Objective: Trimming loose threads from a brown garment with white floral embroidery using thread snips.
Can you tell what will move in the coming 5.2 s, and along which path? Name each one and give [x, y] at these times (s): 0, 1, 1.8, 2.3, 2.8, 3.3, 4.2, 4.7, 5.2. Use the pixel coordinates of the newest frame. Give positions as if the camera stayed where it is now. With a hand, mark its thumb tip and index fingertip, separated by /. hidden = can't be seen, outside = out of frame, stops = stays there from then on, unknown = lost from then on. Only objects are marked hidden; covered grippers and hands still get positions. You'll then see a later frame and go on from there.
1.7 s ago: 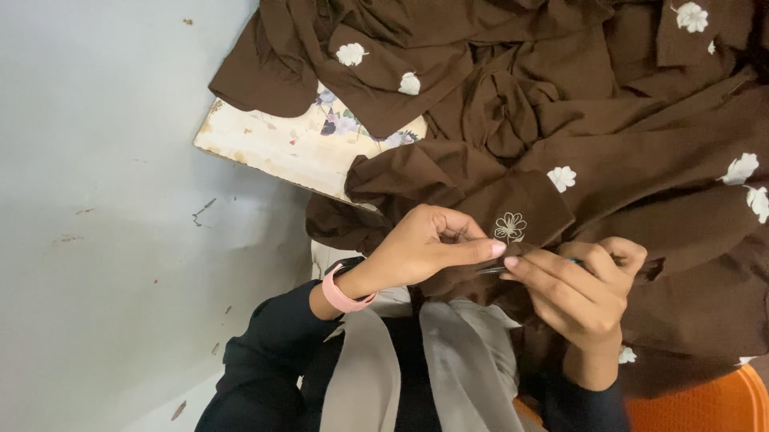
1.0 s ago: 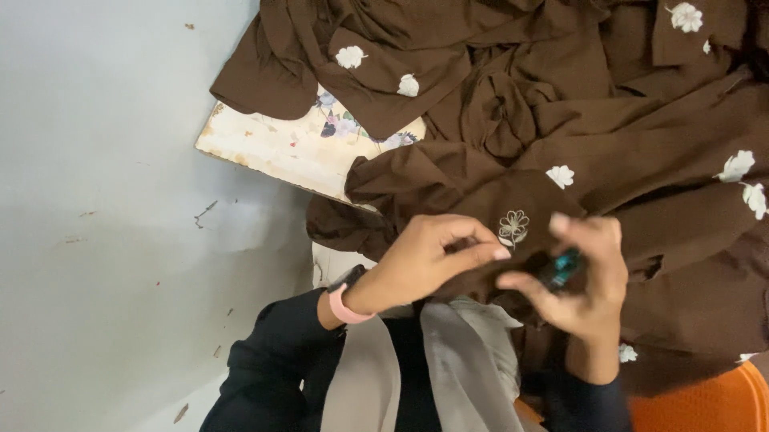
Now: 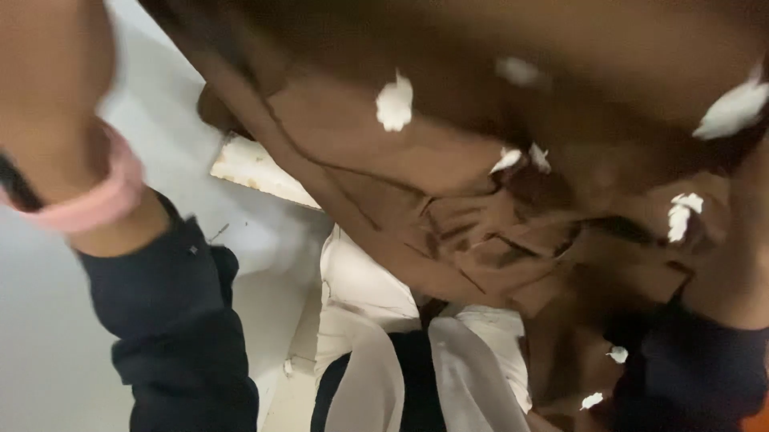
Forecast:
brown garment with white floral embroidery: [505, 168] [573, 210] [556, 189] [552, 189] [553, 189] [543, 186] [576, 196] [577, 197] [580, 205]
teal-handled thread snips: hidden [666, 248] [508, 226] [503, 219] [485, 224] [564, 221] [518, 237] [532, 244] [504, 255]
left hand: [303, 74]/[279, 109] [491, 234]/[451, 199] [474, 231]/[433, 201] [454, 213]/[441, 193] [449, 212]/[459, 188] [429, 214]/[430, 188] [489, 265]/[504, 180] [479, 253]/[502, 213] [478, 265]/[509, 214]
right hand: outside/[739, 63] [654, 205]/[652, 221] [511, 224]/[517, 216] [509, 216]/[509, 211] [492, 224]/[494, 214] [554, 208]/[545, 203] [557, 238]/[547, 233] [521, 242]/[542, 232] [507, 254]/[521, 249]

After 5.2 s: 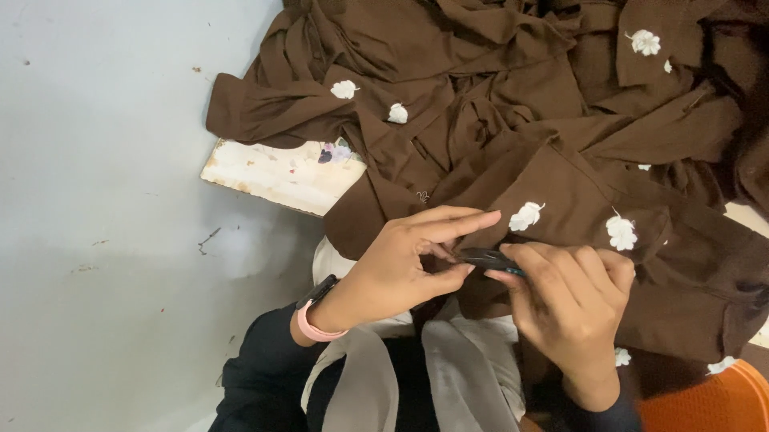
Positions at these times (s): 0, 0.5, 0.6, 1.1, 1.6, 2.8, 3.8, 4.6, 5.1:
brown garment with white floral embroidery: [571, 210] [571, 213] [571, 213] [571, 212] [572, 212] [569, 209] [571, 215] [497, 192] [524, 203]
teal-handled thread snips: [495, 260] [485, 265] [483, 264] [527, 265] [507, 268] [508, 262] [487, 257] [504, 241] hidden
left hand: [469, 270]/[500, 219] [471, 272]/[502, 221] [472, 271]/[504, 222] [472, 274]/[498, 219] [472, 264]/[489, 204] [461, 259]/[474, 190] [480, 278]/[496, 191] [225, 49]/outside [307, 119]/[285, 27]
right hand: [499, 259]/[512, 254] [506, 262]/[508, 263] [515, 269]/[506, 267] [520, 265]/[534, 261] [511, 266]/[518, 259] [509, 261]/[516, 257] [511, 264]/[511, 264] [508, 255]/[513, 220] unknown

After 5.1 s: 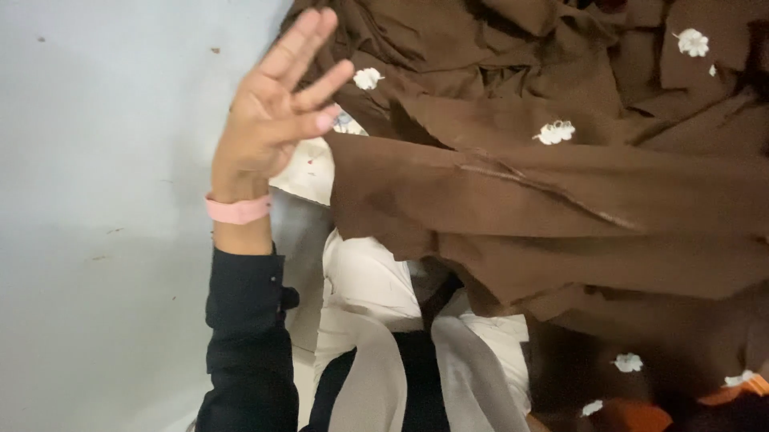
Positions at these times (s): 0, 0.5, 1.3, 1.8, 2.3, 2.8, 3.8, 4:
brown garment with white floral embroidery: [556, 217] [580, 228] [590, 208] [582, 206] [576, 206] [579, 212] [579, 210] [567, 210]
teal-handled thread snips: hidden hidden [499, 230] [488, 229] [476, 223] [478, 227] [668, 330] [641, 312]
left hand: [332, 119]/[313, 18] [402, 189]/[383, 156] [453, 219]/[428, 185] [449, 220]/[423, 187] [435, 217]/[410, 184] [437, 221]/[408, 191] [296, 78]/[297, 53] [307, 79]/[299, 50]

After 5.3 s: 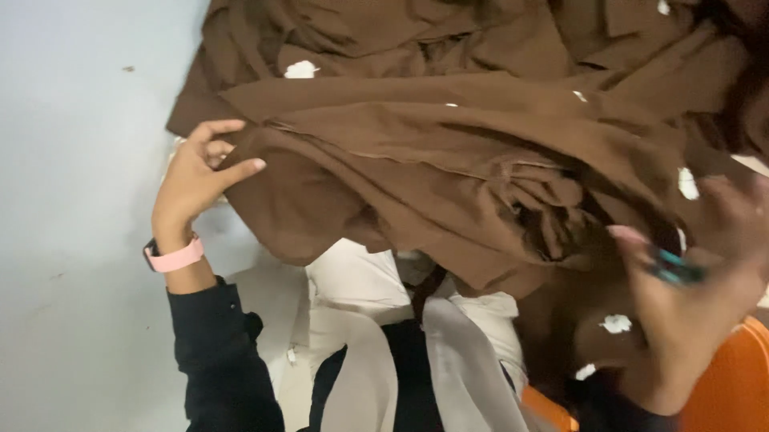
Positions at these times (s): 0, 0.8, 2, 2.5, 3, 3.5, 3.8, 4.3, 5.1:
brown garment with white floral embroidery: [517, 192] [505, 185] [526, 178] [536, 179] [528, 171] [505, 186] [502, 192] [504, 192] [523, 198]
teal-handled thread snips: [670, 266] [646, 204] [488, 261] [467, 242] [468, 224] [420, 268] [397, 251] [406, 248] [633, 57]
left hand: [261, 160]/[242, 123] [398, 257]/[385, 208] [382, 248]/[384, 245] [379, 254]/[389, 238] [355, 244]/[347, 208] [340, 246]/[334, 211] [343, 252]/[347, 220] [357, 259]/[363, 236] [410, 286]/[391, 250]
right hand: [659, 234]/[729, 195] [544, 201]/[555, 190] [456, 229]/[455, 232] [451, 247]/[463, 234] [466, 222]/[453, 217] [397, 245]/[414, 250] [372, 254]/[405, 249] [383, 244]/[412, 243] [574, 14]/[599, 17]

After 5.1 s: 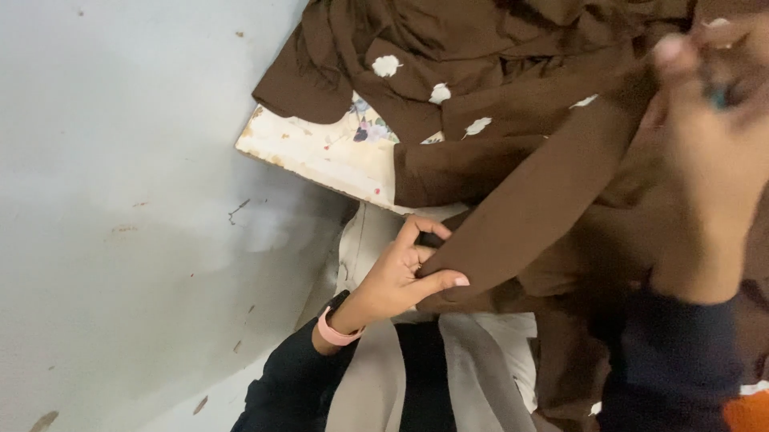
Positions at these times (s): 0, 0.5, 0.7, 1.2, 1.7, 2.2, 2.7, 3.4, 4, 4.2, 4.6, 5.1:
brown garment with white floral embroidery: [589, 210] [605, 207] [608, 206] [617, 194] [627, 178] [642, 171] [639, 183] [635, 192] [638, 195] [638, 194] [656, 202] [639, 180]
teal-handled thread snips: [719, 94] [734, 84] [739, 80] [754, 71] [585, 210] [632, 226] [538, 250] [572, 234] [566, 235] [566, 226] [602, 182] [579, 240]
left hand: [461, 278]/[445, 242] [438, 235]/[441, 223] [447, 225]/[451, 209] [491, 182]/[495, 149] [543, 146]/[544, 107] [564, 168]/[569, 101] [516, 186]/[516, 130] [527, 197]/[507, 126] [529, 201]/[509, 130] [541, 193]/[517, 141] [514, 202]/[512, 171] [506, 193]/[503, 142]
right hand: [668, 46]/[689, 53] [684, 91]/[731, 11] [718, 47]/[729, 21] [686, 69]/[748, 32] [545, 210]/[559, 181] [588, 186]/[590, 179] [537, 205]/[532, 205] [565, 235]/[582, 225] [569, 228]/[571, 232] [524, 214]/[543, 208] [574, 163]/[573, 180] [556, 201]/[556, 204]

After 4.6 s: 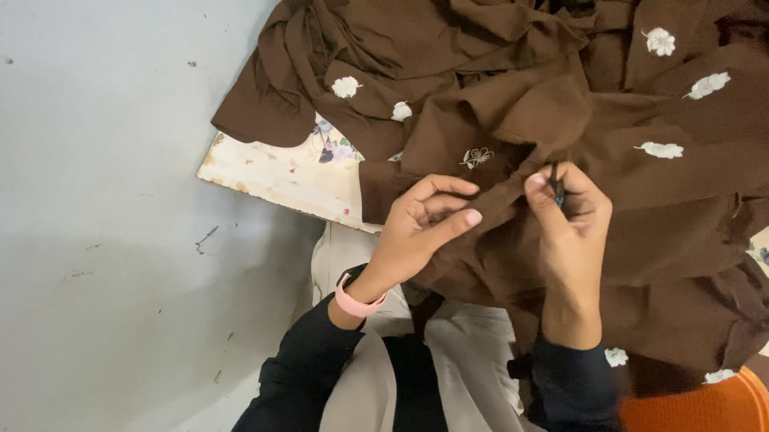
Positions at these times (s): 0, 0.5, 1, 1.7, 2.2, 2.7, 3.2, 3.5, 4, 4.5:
brown garment with white floral embroidery: [607, 210] [588, 192] [583, 202] [581, 206] [588, 200] [587, 179] [590, 206] [590, 207] [543, 225] [562, 223]
teal-handled thread snips: [558, 192] [538, 252] [528, 292] [499, 239] [531, 232] [568, 220] [503, 244] [500, 243] [571, 209] [636, 186]
left hand: [476, 217]/[473, 186] [464, 211]/[460, 159] [461, 207]/[444, 144] [468, 218]/[435, 142] [477, 217]/[473, 181] [462, 229]/[453, 181] [468, 230]/[457, 181] [470, 230]/[458, 183] [488, 277]/[481, 242] [442, 251]/[442, 229]
right hand: [530, 175]/[531, 191] [513, 216]/[514, 217] [509, 258]/[497, 257] [508, 234]/[516, 230] [503, 222]/[513, 217] [520, 217]/[561, 195] [508, 240]/[518, 236] [505, 241]/[515, 235] [555, 188]/[540, 194] [610, 148]/[606, 158]

